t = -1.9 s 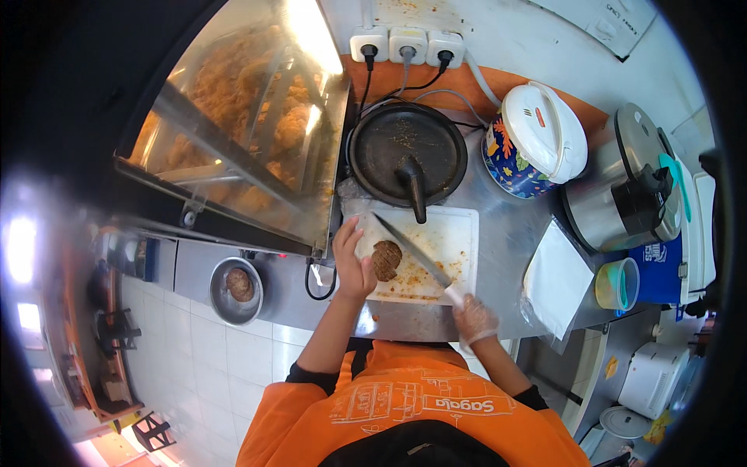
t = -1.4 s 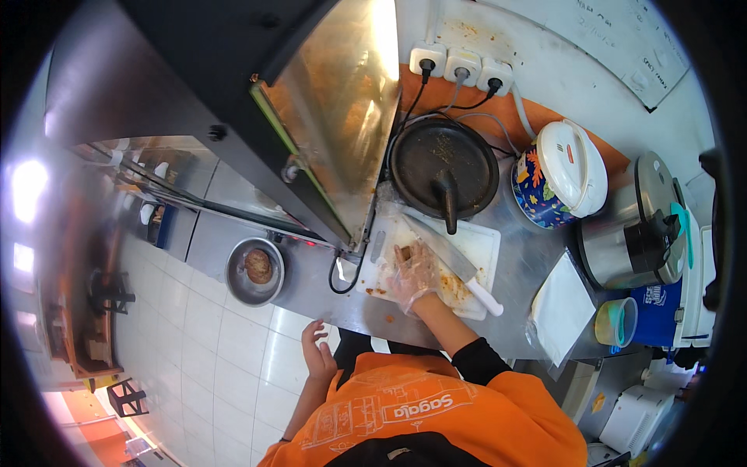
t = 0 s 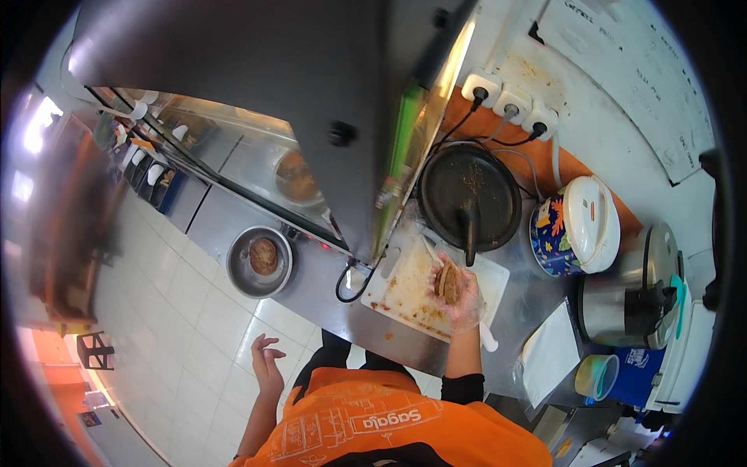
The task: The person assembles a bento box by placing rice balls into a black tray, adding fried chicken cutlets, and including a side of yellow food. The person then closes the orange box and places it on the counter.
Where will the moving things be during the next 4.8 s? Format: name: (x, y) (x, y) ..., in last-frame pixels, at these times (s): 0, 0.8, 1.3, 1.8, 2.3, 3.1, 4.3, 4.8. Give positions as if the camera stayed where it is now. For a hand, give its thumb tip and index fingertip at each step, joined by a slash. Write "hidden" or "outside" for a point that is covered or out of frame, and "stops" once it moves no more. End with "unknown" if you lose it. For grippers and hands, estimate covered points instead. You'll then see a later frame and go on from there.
sliced brown meat patty: (447, 281) hidden hidden (146, 165) stops
sliding glass warmer door: hidden (208, 94) (208, 94) (212, 111) (308, 145) (292, 149) (256, 141) (265, 168)
left hand: (266, 350)/(264, 334) (188, 299)/(182, 292) (175, 297)/(175, 295) (135, 118)/(133, 115) (197, 142)/(202, 135) (194, 181)/(214, 163) (183, 148)/(197, 144) (209, 186)/(217, 161)
right hand: (466, 269)/(443, 256) (147, 167)/(149, 169) (149, 166)/(149, 164) (161, 223)/(163, 219) (123, 109)/(128, 96) (186, 26)/(201, 22) (185, 31)/(199, 29) (185, 24)/(200, 23)

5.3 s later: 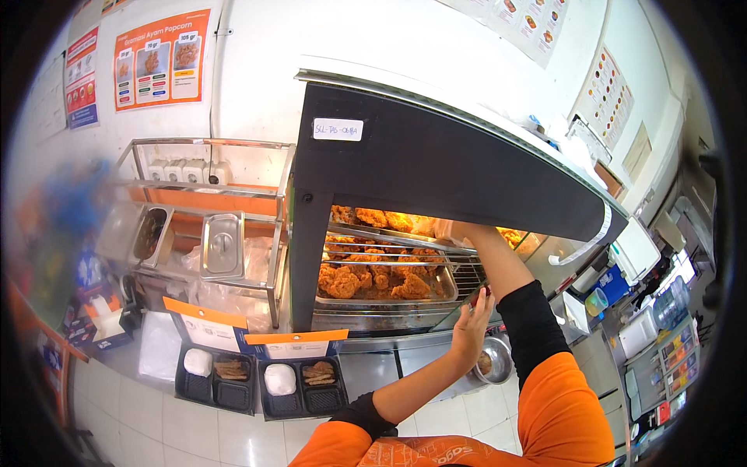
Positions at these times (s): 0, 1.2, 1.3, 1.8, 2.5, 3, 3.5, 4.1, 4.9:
fried chicken cutlet: hidden hidden hidden hidden (422, 307) (536, 384) (518, 333) (516, 337) (525, 336)
fried chicken cutlet: hidden hidden hidden hidden (432, 271) (553, 361) hidden hidden (536, 302)
sliding glass warmer door: (537, 271) (519, 274) (517, 275) (517, 276) (489, 283) (428, 262) (428, 262) hidden hidden
left hand: (475, 323)/(487, 297) (467, 310)/(480, 310) (469, 315)/(480, 315) (469, 317)/(480, 316) (409, 329)/(418, 310) (305, 336)/(279, 314) (532, 353)/(526, 333) (526, 341)/(520, 323) (535, 340)/(527, 329)
right hand: (458, 178)/(461, 182) (410, 175)/(413, 180) (412, 174)/(415, 180) (417, 175)/(420, 181) (461, 265)/(423, 265) (556, 359)/(538, 362) (529, 320)/(522, 324) (534, 321)/(528, 313) (557, 344)/(555, 343)

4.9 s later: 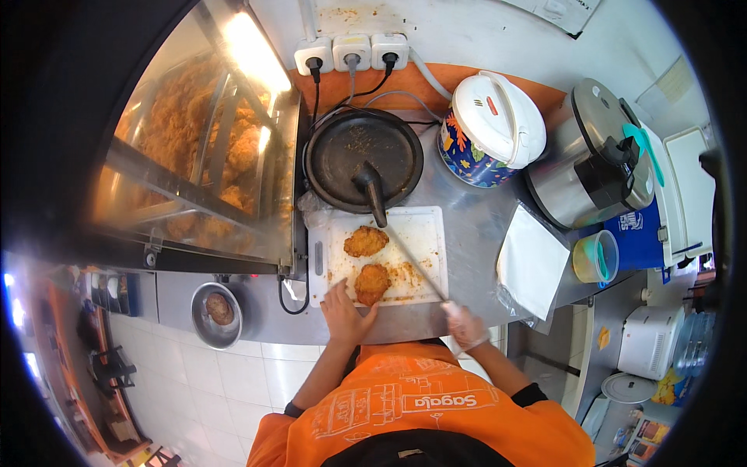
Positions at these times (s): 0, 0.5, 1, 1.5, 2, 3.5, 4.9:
white-handled kitchen knife: (420, 270) (379, 288) (374, 282) (380, 275) (388, 271) (373, 295) (427, 246)
left hand: (372, 302)/(346, 280) (378, 239)/(354, 212) (371, 239)/(344, 215) (377, 230)/(352, 208) (382, 230)/(353, 203) (362, 251)/(343, 233) (338, 298)/(337, 288)
right hand: (449, 318)/(453, 312) (412, 321)/(410, 310) (405, 309)/(409, 304) (408, 305)/(412, 296) (428, 298)/(422, 292) (418, 325)/(408, 318) (434, 289)/(445, 264)

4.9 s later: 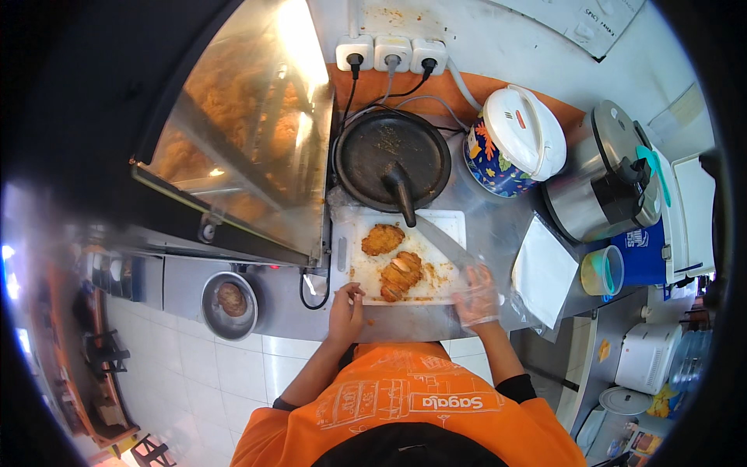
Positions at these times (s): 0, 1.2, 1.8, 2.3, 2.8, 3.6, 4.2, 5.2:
white-handled kitchen knife: (452, 249) (408, 289) (408, 289) (408, 289) (408, 289) (451, 245) (399, 265) (400, 269)
fried chicken cutlet: (400, 276) (345, 310) (133, 284) (141, 287) (126, 288) stops
fried chicken cutlet: (382, 239) (382, 239) (382, 239) (382, 239) (382, 239) (382, 239) (392, 272) (396, 262)
left hand: (358, 296)/(357, 285) (197, 354)/(195, 349) (156, 310)/(155, 307) (151, 296)/(138, 294) (176, 329)/(181, 328) (365, 283)/(355, 261) (381, 283)/(371, 260) (413, 226)/(399, 198)
right hand: (452, 291)/(464, 268) (356, 307)/(333, 289) (138, 285)/(129, 277) (150, 286)/(134, 283) (149, 299)/(142, 292) (483, 279)/(486, 263) (418, 315)/(423, 310) (418, 312)/(415, 305)

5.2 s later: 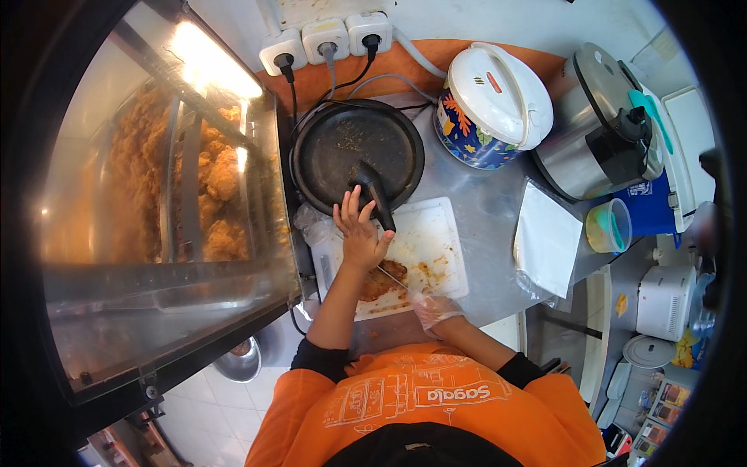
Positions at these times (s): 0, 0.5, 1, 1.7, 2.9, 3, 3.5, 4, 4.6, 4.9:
white-handled kitchen knife: (391, 277) (395, 270) (386, 274) (371, 291) (438, 252) stops
fried chicken cutlet: (382, 280) (382, 280) (382, 280) (382, 280) (380, 259) (387, 251) (215, 394) hidden hidden hidden
left hand: (395, 230)/(373, 201) (390, 225)/(362, 190) (380, 223)/(351, 189) (369, 229)/(348, 201) (291, 385)/(287, 362) (274, 401)/(279, 381) (297, 427)/(305, 425) (205, 391)/(211, 386) (199, 411)/(206, 412) (96, 345)/(95, 339)
right hand: (421, 312)/(417, 304) (430, 305)/(427, 297) (419, 308)/(421, 301) (403, 319)/(399, 314) (379, 268)/(375, 251) (384, 250)/(377, 235) (240, 358)/(226, 354) (116, 352)/(110, 335) (131, 342)/(127, 338) (130, 341)/(131, 334)

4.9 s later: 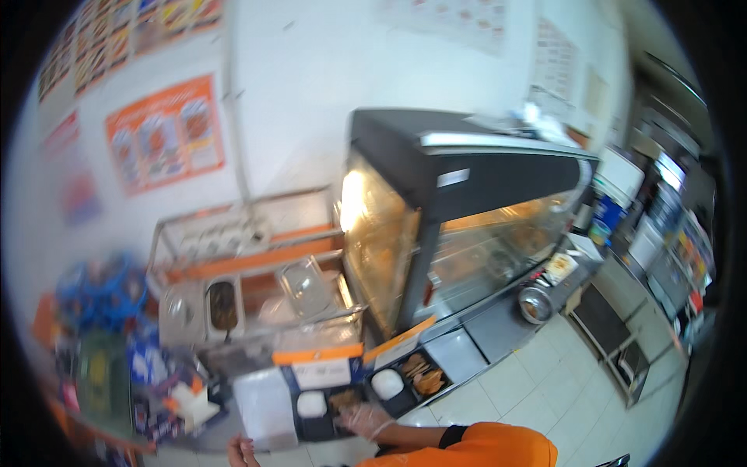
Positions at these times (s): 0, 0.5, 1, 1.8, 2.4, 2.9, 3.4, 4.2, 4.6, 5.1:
white paper order receipt: (582, 181) (582, 181) (594, 227) outside hidden (47, 340) (39, 316) (32, 306) (56, 326) (73, 373)
left hand: (246, 442)/(241, 433) (566, 219)/(571, 186) (587, 243)/(589, 200) outside unknown
right hand: (347, 420)/(344, 413) (438, 363)/(438, 351) (486, 378)/(484, 374) (414, 374)/(417, 371) (313, 365)/(316, 368) (196, 320)/(200, 313) (177, 304)/(179, 294) (134, 307)/(137, 305) (117, 272)/(121, 267) (109, 270)/(111, 267)

